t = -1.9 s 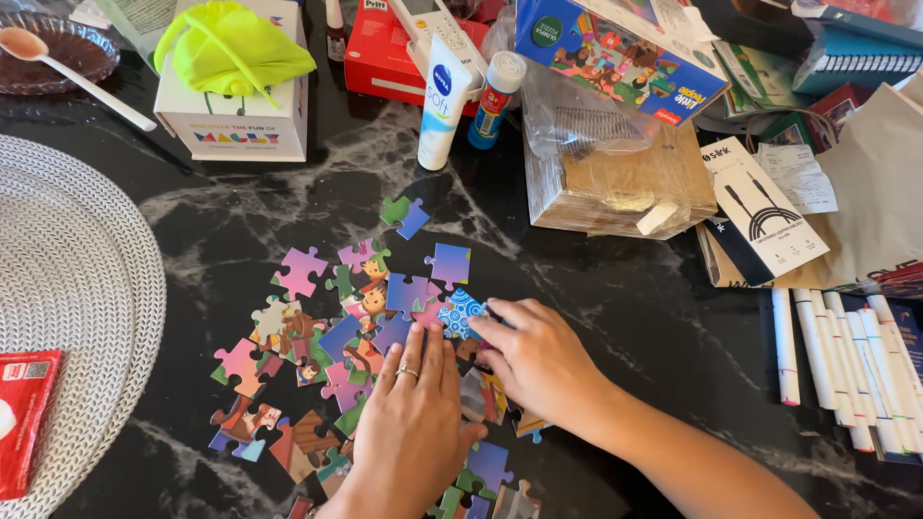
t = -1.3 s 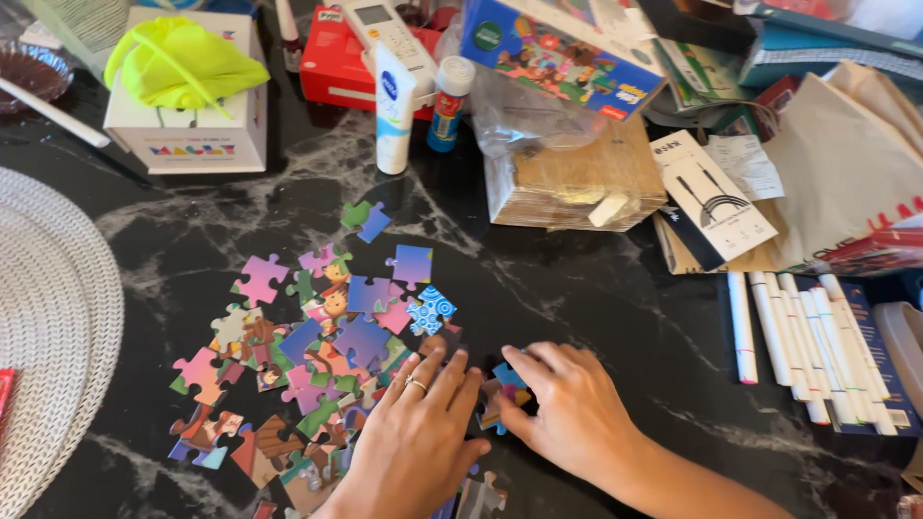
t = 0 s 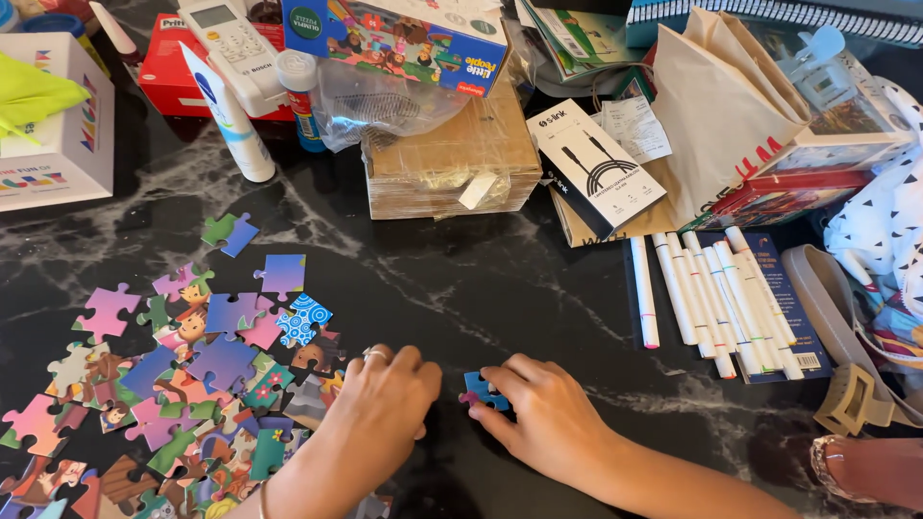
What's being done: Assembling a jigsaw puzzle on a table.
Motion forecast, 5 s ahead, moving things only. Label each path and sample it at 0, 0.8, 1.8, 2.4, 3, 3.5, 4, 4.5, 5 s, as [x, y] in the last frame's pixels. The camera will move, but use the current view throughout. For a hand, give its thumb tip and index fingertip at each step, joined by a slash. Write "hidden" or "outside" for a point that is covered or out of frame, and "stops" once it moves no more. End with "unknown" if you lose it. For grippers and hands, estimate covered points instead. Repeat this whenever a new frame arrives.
blue puzzle piece with penguin: [483, 389] [506, 392] stops
tan puzzle edge piece: hidden [494, 346] [498, 352] [505, 352] [510, 360] [515, 366] stops
blue-purple sky puzzle piece: [221, 360] [221, 360] [221, 360] [221, 360] [221, 360] [221, 360] [221, 360] [244, 370] [261, 380]
blue-purple puzzle piece with green tabs: [147, 371] [147, 371] [147, 371] [147, 371] [147, 371] [144, 374] [141, 377] [138, 381] [203, 384]
left hand: [414, 423]/[420, 387] [481, 363]/[475, 323] [484, 419]/[489, 343] [490, 401]/[490, 378] [416, 424]/[410, 384] [178, 384]/[154, 349] [178, 382]/[141, 362] [154, 403]/[128, 371] [217, 406]/[185, 348]
right hand: [479, 414]/[485, 377] [505, 364]/[503, 346] [508, 369]/[502, 330] [519, 381]/[510, 360] [421, 406]/[407, 344] [287, 463]/[281, 391] [208, 409]/[229, 362] [228, 413]/[233, 355] [264, 414]/[251, 372]

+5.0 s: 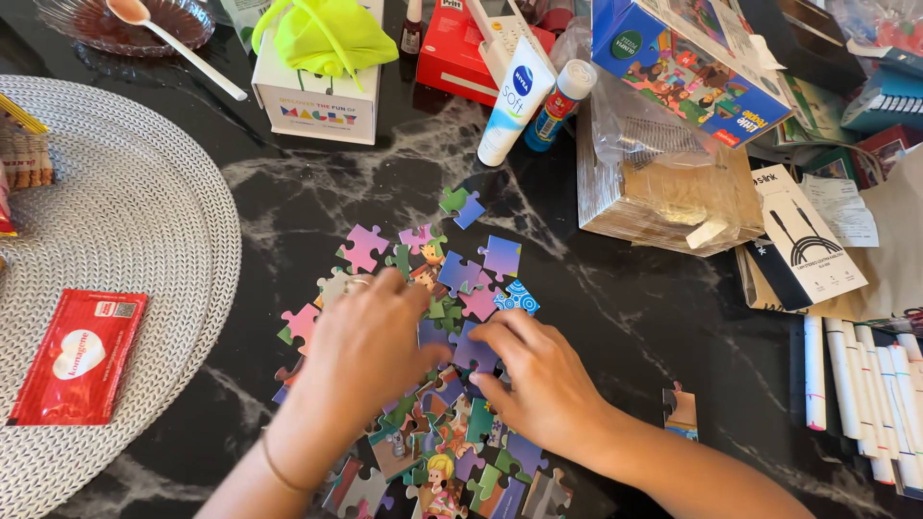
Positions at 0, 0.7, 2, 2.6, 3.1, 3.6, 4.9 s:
blue-purple sky puzzle piece: [475, 349] [603, 410] hidden hidden hidden hidden [581, 395]
blue-purple puzzle piece with green tabs: [431, 337] [510, 379] hidden hidden hidden hidden [598, 402]
purple sky puzzle piece with leaf tip: [459, 272] [459, 272] [459, 272] [459, 272] [446, 285] [464, 371] [465, 365]
green and blue puzzle piece: [461, 206] [461, 206] [461, 206] [461, 206] [461, 206] [461, 206] [445, 189]
left hand: [442, 361]/[421, 300] [508, 411]/[494, 351] [569, 463]/[564, 394] [454, 382]/[456, 329] [430, 344]/[425, 308] [421, 389]/[436, 349] [421, 268]/[412, 255]
right hand: [479, 381]/[477, 339] [591, 440]/[612, 401] [579, 444]/[576, 407] [477, 390]/[465, 349] [458, 340]/[450, 294] [475, 402]/[468, 355] [453, 206]/[458, 192]

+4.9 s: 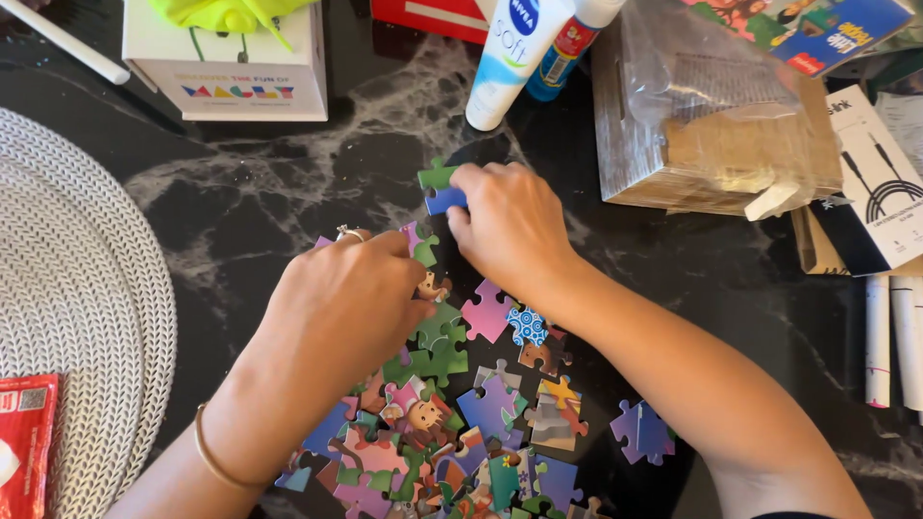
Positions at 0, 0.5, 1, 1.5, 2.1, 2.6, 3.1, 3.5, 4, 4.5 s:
purple sky puzzle piece with leaf tip: [490, 408] [490, 408] [490, 408] [518, 399] [556, 388] [656, 384] [655, 376] [672, 386] stops
green and blue puzzle piece: [441, 189] [446, 207] [497, 369] [557, 445] [708, 479] hidden hidden hidden hidden hidden
left hand: [423, 313]/[409, 296] [420, 322]/[397, 299] [444, 398]/[434, 359] [472, 445]/[456, 411] [543, 400]/[535, 381] [649, 369]/[648, 358] [623, 415]/[615, 389] [400, 424]/[387, 384] [414, 416]/[364, 387] [395, 450]/[370, 394]
right hand: [454, 211]/[459, 191] [451, 228]/[455, 192] [506, 400]/[508, 356] [566, 478]/[573, 443] [682, 489]/[692, 457] [695, 427]/[695, 397] [677, 421]/[664, 393] [565, 468]/[550, 428] [473, 475]/[454, 409] [474, 480]/[457, 418]

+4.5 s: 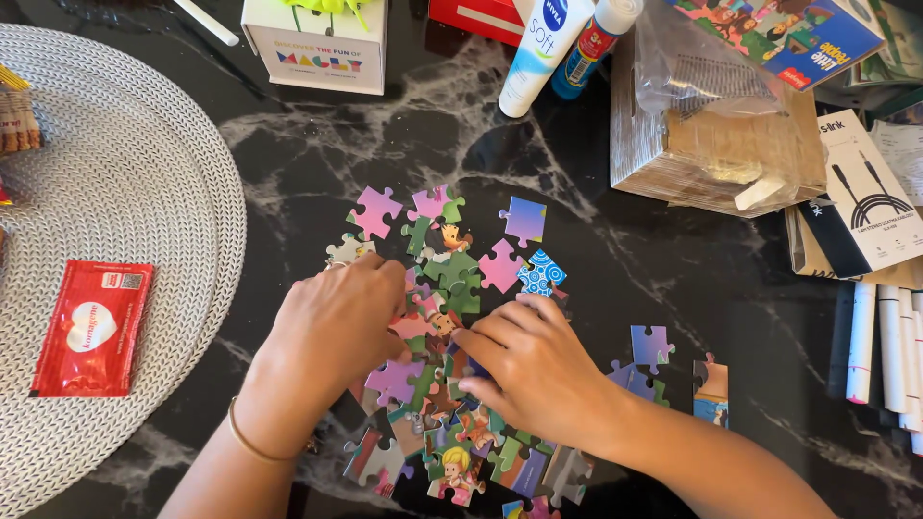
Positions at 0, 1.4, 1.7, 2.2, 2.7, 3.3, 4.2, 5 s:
green and blue puzzle piece: hidden [543, 391] [638, 402] [665, 453] [687, 463] hidden hidden [665, 447]
left hand: [403, 356]/[388, 305] [481, 415]/[489, 372] [485, 384]/[498, 375] [601, 409]/[611, 391] [520, 378]/[541, 357] [430, 324]/[438, 309] [463, 379]/[456, 342] [607, 422]/[604, 380]
right hand: [468, 391]/[459, 336] [555, 416]/[539, 357] [642, 438]/[635, 379] [670, 489]/[658, 427] [653, 479]/[657, 427] [513, 462]/[505, 387] [577, 406]/[570, 334] [649, 372]/[639, 316]

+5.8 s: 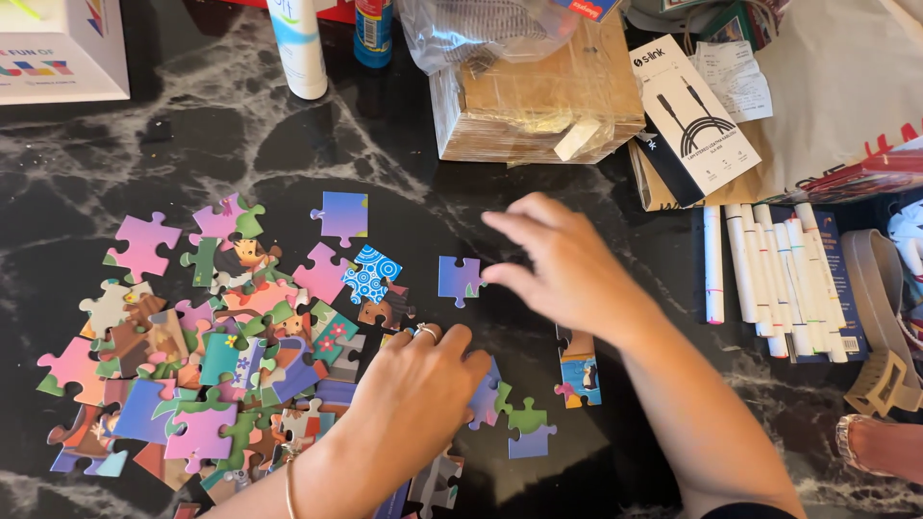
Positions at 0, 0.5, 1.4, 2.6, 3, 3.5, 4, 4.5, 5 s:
blue-purple sky puzzle piece: [482, 399] [482, 399] [492, 379] [471, 379] [469, 378] [462, 385] [472, 383] [469, 404] [483, 277]
blue-purple puzzle piece with green tabs: [490, 389] [490, 389] [493, 406] [517, 370] hidden hidden hidden hidden [529, 372]
left hand: [453, 402]/[457, 377] [449, 391]/[454, 379] [480, 412]/[463, 399] [454, 336]/[432, 303] [457, 290]/[429, 265] [448, 295]/[446, 254] [413, 291]/[436, 255] [428, 301]/[425, 267] [413, 297]/[428, 267]
right hand: [487, 279]/[487, 220] [473, 305]/[460, 262] [497, 295]/[476, 257] [538, 364]/[521, 353] [465, 404]/[476, 350] [448, 420]/[466, 371] [471, 418]/[484, 373] [477, 425]/[478, 378] [466, 282]/[470, 258]

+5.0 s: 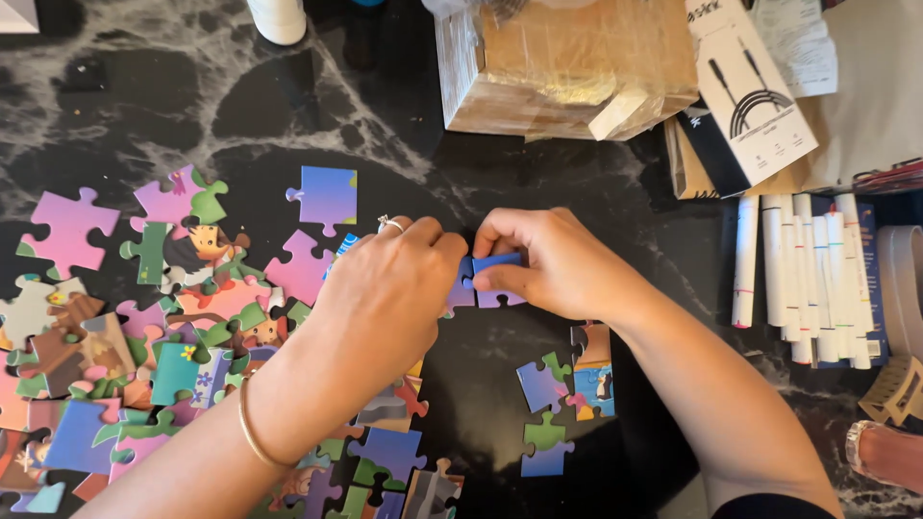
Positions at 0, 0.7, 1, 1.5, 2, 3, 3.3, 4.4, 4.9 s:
yellow and orange puzzle piece: [401, 365] [401, 365] [401, 365] [401, 365] [378, 389] [474, 349] [558, 378] [585, 419] [577, 424]
left hand: [418, 301]/[438, 268] [414, 302]/[440, 268] [411, 293]/[440, 269] [313, 377]/[356, 335] [286, 458]/[292, 386] [350, 449]/[373, 366] [464, 484]/[477, 423] [520, 441]/[566, 333] [543, 414]/[574, 344]
right hand: [478, 286]/[484, 258] [475, 281]/[492, 253] [497, 283]/[504, 252] [461, 394]/[461, 358] [362, 469]/[393, 366] [487, 344]/[496, 329] [572, 375]/[569, 356] [601, 456]/[590, 410] [598, 461]/[587, 414]

